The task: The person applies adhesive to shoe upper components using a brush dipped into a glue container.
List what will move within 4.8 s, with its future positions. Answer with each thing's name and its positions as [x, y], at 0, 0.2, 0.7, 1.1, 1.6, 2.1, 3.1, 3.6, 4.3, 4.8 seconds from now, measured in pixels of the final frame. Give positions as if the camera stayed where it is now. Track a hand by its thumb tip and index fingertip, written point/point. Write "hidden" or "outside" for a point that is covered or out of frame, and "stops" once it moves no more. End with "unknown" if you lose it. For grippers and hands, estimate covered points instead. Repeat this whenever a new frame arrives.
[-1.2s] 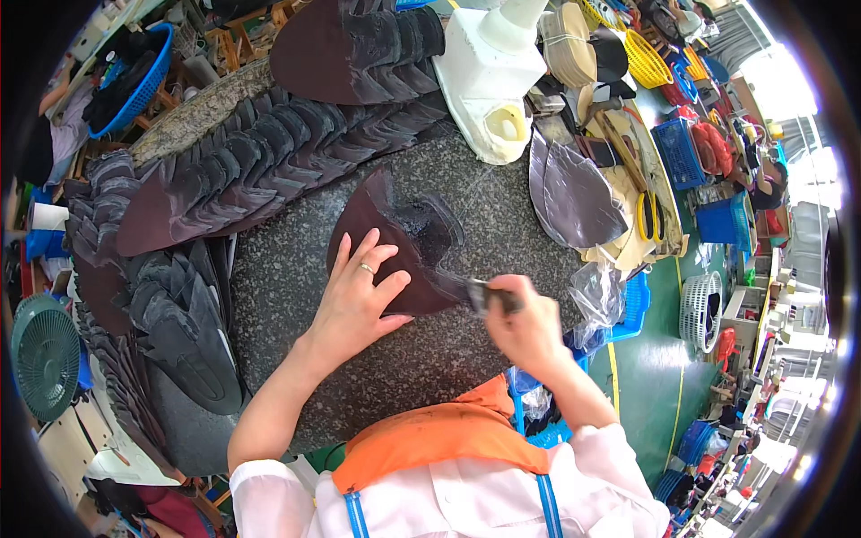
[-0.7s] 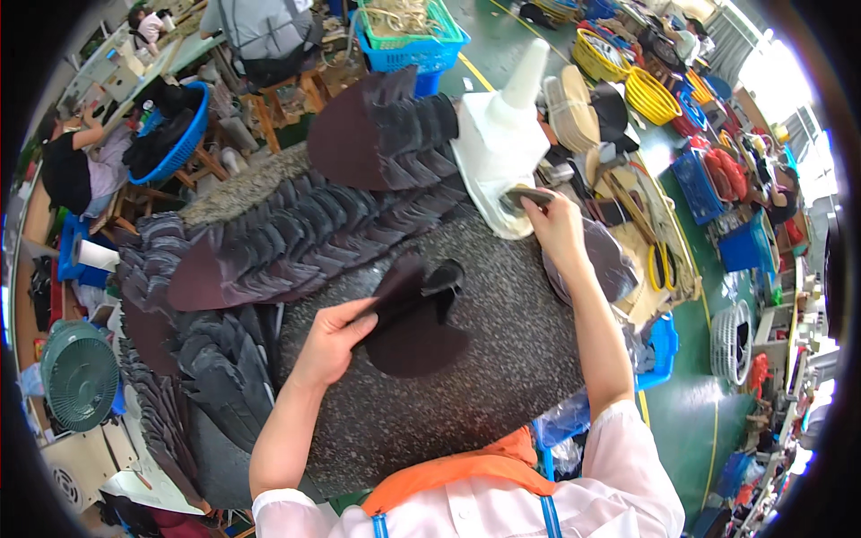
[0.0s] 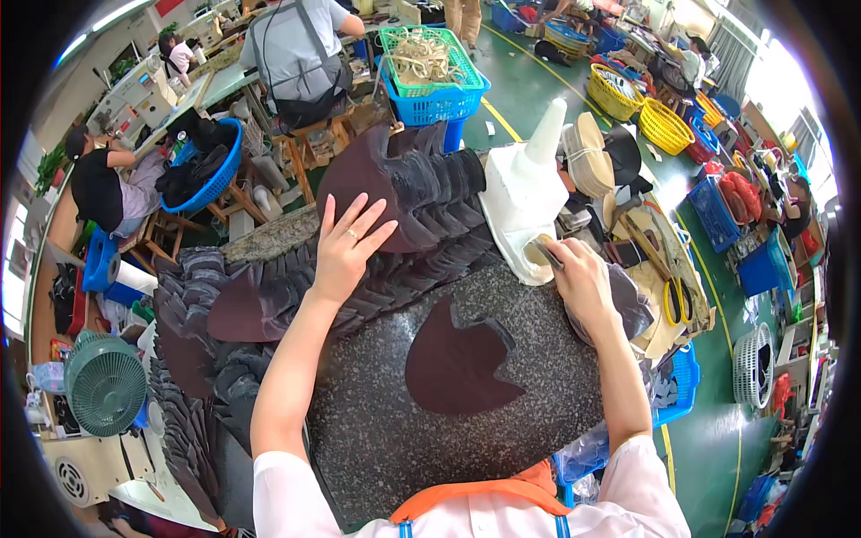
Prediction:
glue brush: [548, 253] [566, 252] [504, 358] [481, 322] [512, 375] [544, 381] [567, 281] [556, 242] stops
maroon shoe upper piece: [374, 186] [379, 214] [379, 214] [379, 214] [379, 214] [379, 214] [379, 214] hidden hidden hidden
maroon shoe upper piece: [455, 366] [455, 366] [452, 353] [451, 354] [460, 356] [456, 357] [455, 349] [363, 216] [358, 199] [358, 199]
stack of black shoe uppers: [242, 387] [242, 387] [242, 387] [242, 387] [242, 387] [242, 387] [242, 387] [242, 387] [242, 387] [263, 413]
left hand: [366, 241]/[390, 226] [374, 253]/[396, 220] [454, 418]/[463, 392] [453, 414]/[462, 390] [454, 412]/[463, 386] [449, 413]/[460, 389] [443, 391]/[464, 371] [350, 265]/[369, 241] [249, 393]/[209, 365] [257, 411]/[220, 387]
right hand: [556, 269]/[547, 249] [576, 269]/[575, 243] [523, 361]/[505, 353] [485, 324]/[478, 310] [519, 381]/[519, 357] [545, 387]/[543, 369] [577, 293]/[571, 278] [554, 246]/[569, 230] [612, 340]/[616, 321] [596, 324]/[594, 312]

